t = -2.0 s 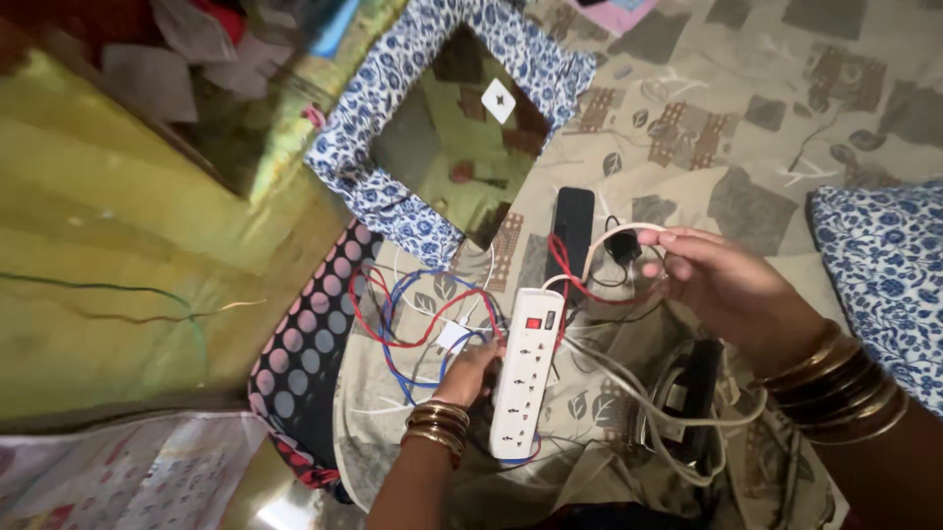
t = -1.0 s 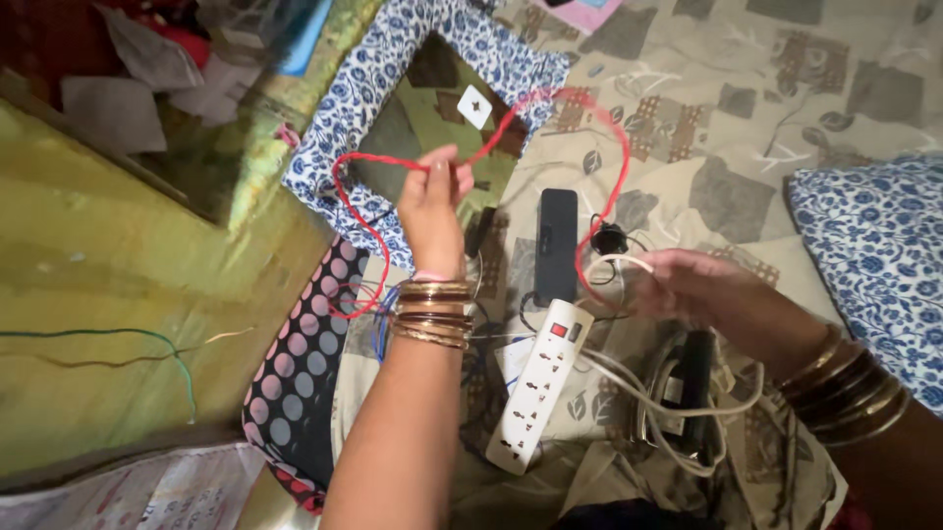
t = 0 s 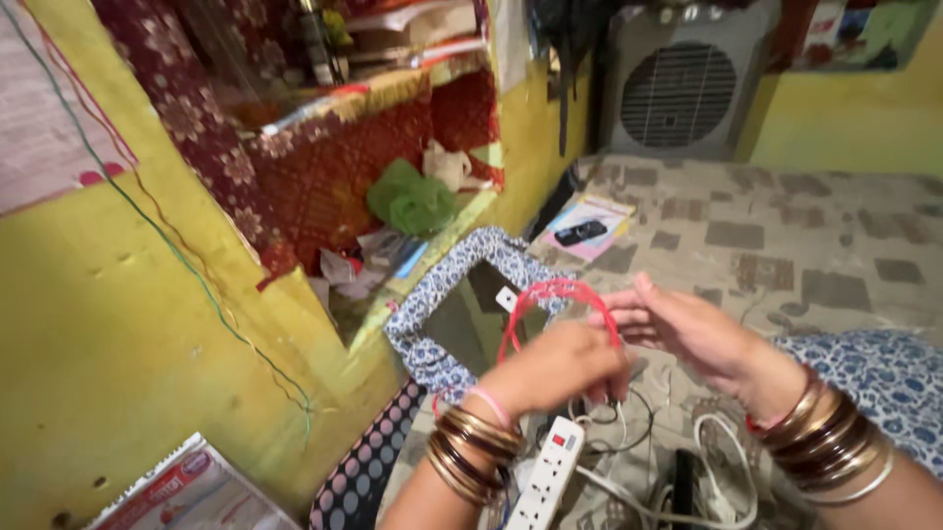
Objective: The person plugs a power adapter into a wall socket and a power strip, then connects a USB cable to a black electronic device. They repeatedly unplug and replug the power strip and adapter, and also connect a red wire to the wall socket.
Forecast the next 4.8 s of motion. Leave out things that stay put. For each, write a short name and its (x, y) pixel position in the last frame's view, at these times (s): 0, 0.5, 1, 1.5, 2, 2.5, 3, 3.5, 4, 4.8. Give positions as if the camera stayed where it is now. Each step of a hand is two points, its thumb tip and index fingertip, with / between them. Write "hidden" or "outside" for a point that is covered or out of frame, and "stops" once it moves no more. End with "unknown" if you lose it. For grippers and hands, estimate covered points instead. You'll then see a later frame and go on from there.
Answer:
red twisted wire: (557, 287) (654, 311) (621, 250) (593, 325) (564, 270) (431, 283) outside outside outside outside
left hand: (632, 357)/(619, 394) (639, 335)/(650, 351) (377, 269)/(393, 264) (558, 249)/(574, 218) (620, 362)/(609, 256) (395, 336)/(291, 245) outside outside outside outside
right hand: (646, 285)/(605, 305) (662, 322)/(627, 300) (789, 249)/(755, 241) (632, 308)/(604, 301) (628, 293)/(574, 302) (439, 268)/(414, 267) outside outside outside outside

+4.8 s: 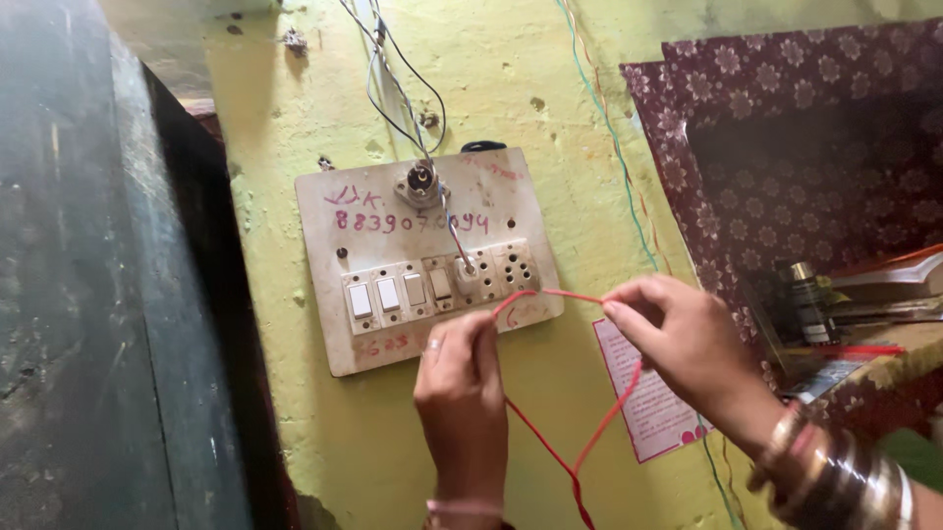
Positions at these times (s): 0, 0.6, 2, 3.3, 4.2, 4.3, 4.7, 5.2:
red twisted wire: (573, 471) (535, 419) (570, 443) outside stops
left hand: (489, 333)/(483, 325) (504, 281)/(503, 272) (520, 314)/(521, 305) (633, 352)/(584, 300) outside unknown
right hand: (608, 307)/(610, 312) (568, 276)/(584, 278) (561, 283)/(570, 291) (653, 385)/(649, 319) unknown

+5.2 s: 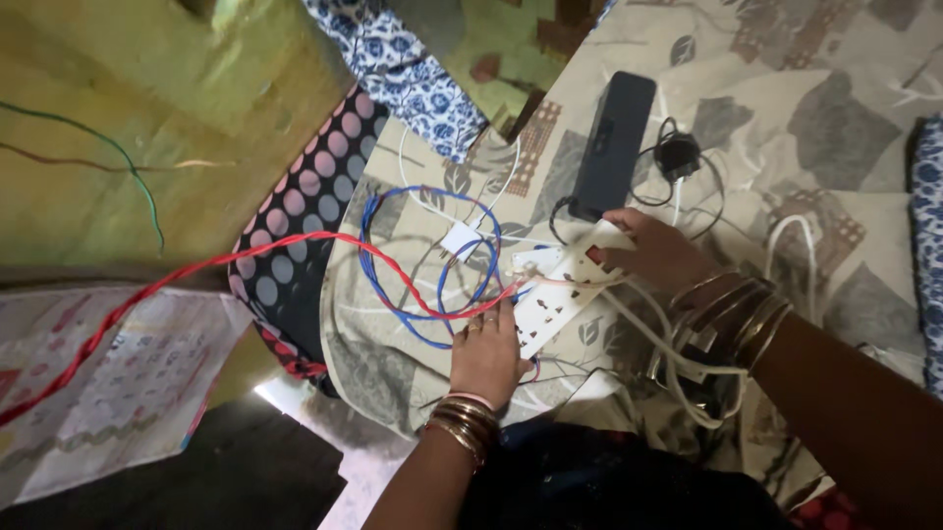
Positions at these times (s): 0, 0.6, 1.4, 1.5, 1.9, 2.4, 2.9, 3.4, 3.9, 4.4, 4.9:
white power strip: (567, 289) (568, 291) (567, 291) (567, 290) (567, 289) (595, 277) (838, 308) hidden hidden hidden (569, 242)
red twisted wire: (236, 256) (236, 256) (236, 256) (236, 256) (236, 256) (236, 256) (236, 256) outside outside outside outside
left hand: (528, 366)/(502, 298) (526, 361)/(502, 306) (525, 359)/(503, 305) (525, 361)/(502, 304) (521, 357)/(501, 300) (525, 337)/(499, 269) (550, 372)/(531, 260) unknown
right hand: (598, 258)/(604, 229) (595, 263)/(607, 228) (596, 259)/(614, 226) (594, 257)/(612, 224) (593, 257)/(614, 224) (639, 252)/(649, 230) outside unknown

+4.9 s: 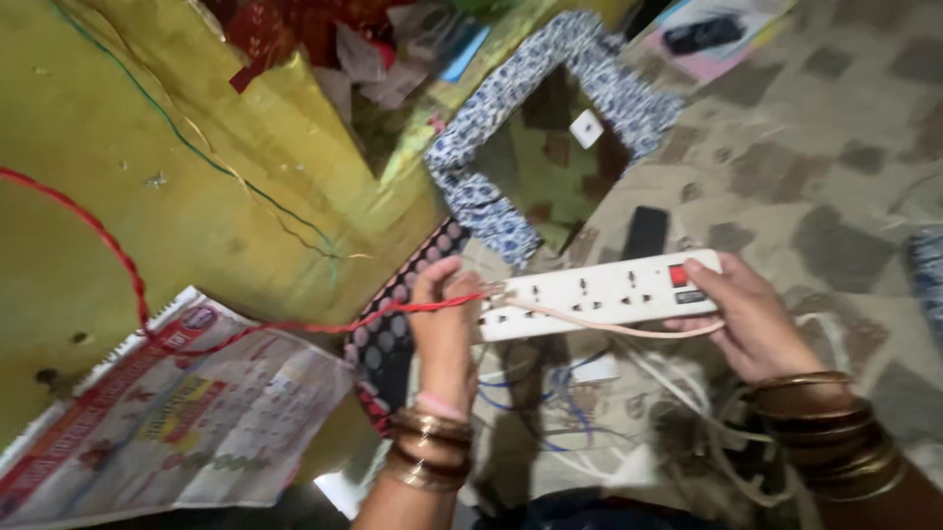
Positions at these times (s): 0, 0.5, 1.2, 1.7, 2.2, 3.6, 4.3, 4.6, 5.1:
white power strip: (597, 296) (566, 320) (540, 316) stops
red twisted wire: (221, 344) (313, 334) (292, 332) (292, 332) (292, 332) outside (663, 225) (494, 243) (476, 288)
left hand: (472, 276)/(458, 262) (489, 315)/(482, 315) (464, 357)/(460, 356) (467, 330)/(461, 315) (78, 275)/(53, 197) unknown
right hand: (695, 262)/(677, 260) (628, 306)/(618, 308) (640, 336)/(633, 339) (635, 298)/(612, 290) (381, 241)/(344, 194) outside (771, 145)/(699, 187) (741, 286)/(714, 289) (610, 330)/(608, 322)

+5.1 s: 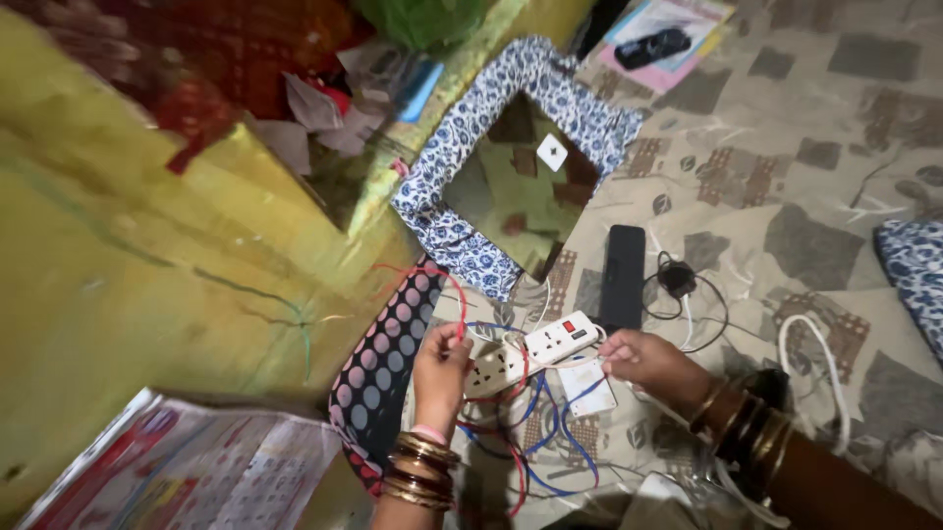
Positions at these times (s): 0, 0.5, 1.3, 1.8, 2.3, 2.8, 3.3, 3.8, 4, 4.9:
white power strip: (530, 353) (522, 359) (573, 296) (706, 206) (907, 189) (774, 421) (821, 413) (902, 268) (893, 305) outside
red twisted wire: (463, 331) (467, 352) (423, 290) (476, 387) (560, 460) (500, 459) (714, 462) (817, 200) (865, 261) (844, 465)
left hand: (468, 338)/(465, 330) (463, 341)/(461, 333) (436, 287)/(447, 283) (568, 394)/(538, 329) (557, 399)/(555, 389) (541, 320)/(552, 300) (666, 422)/(704, 408) (768, 427)/(802, 359) (803, 466)/(888, 428) (746, 394)/(734, 369)
right hand: (608, 368)/(604, 358) (582, 350)/(559, 328) (604, 327)/(595, 333) (764, 269)/(663, 253) (873, 366)/outside outside/(849, 379) (849, 449)/(859, 347) (940, 448)/outside (919, 410)/outside outside/(940, 440)

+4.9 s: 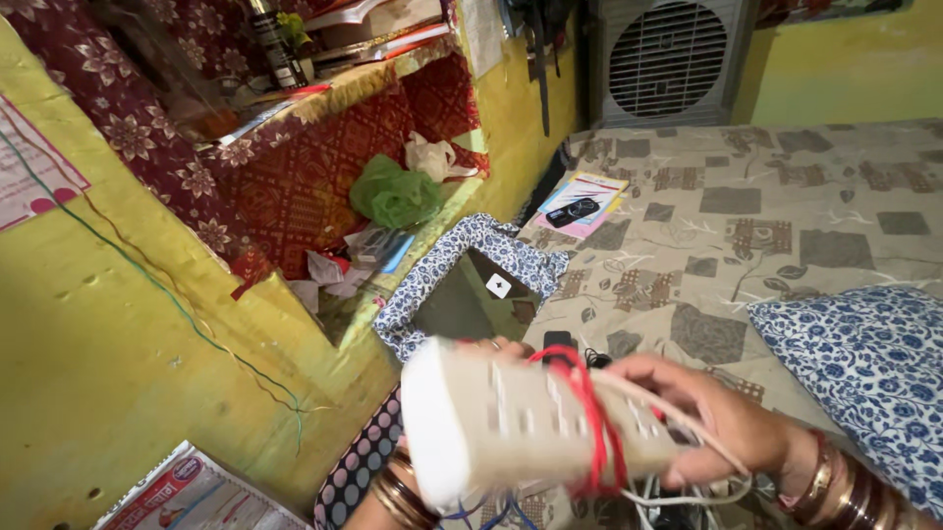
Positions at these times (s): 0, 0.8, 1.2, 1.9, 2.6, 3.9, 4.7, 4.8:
white power strip: (545, 424) (551, 410) (568, 450) (569, 415) (599, 271) (487, 438) (444, 404) (430, 400)
red twisted wire: (592, 420) (542, 413) (603, 430) (552, 415) (596, 276) (507, 367) (433, 440) (425, 421)
left hand: (532, 383)/(522, 367) (541, 391)/(527, 361) (549, 389)/(540, 390) (568, 382)/(560, 364) (580, 383)/(577, 343) (553, 436)/(554, 422) (448, 368)/(451, 362) (446, 360)/(450, 361)
right hand: (670, 477)/(606, 379) (639, 434)/(596, 365) (692, 478)/(636, 399) (636, 447)/(603, 391) (660, 346)/(666, 293) (560, 464)/(582, 413) (462, 383)/(464, 345) (467, 372)/(473, 344)

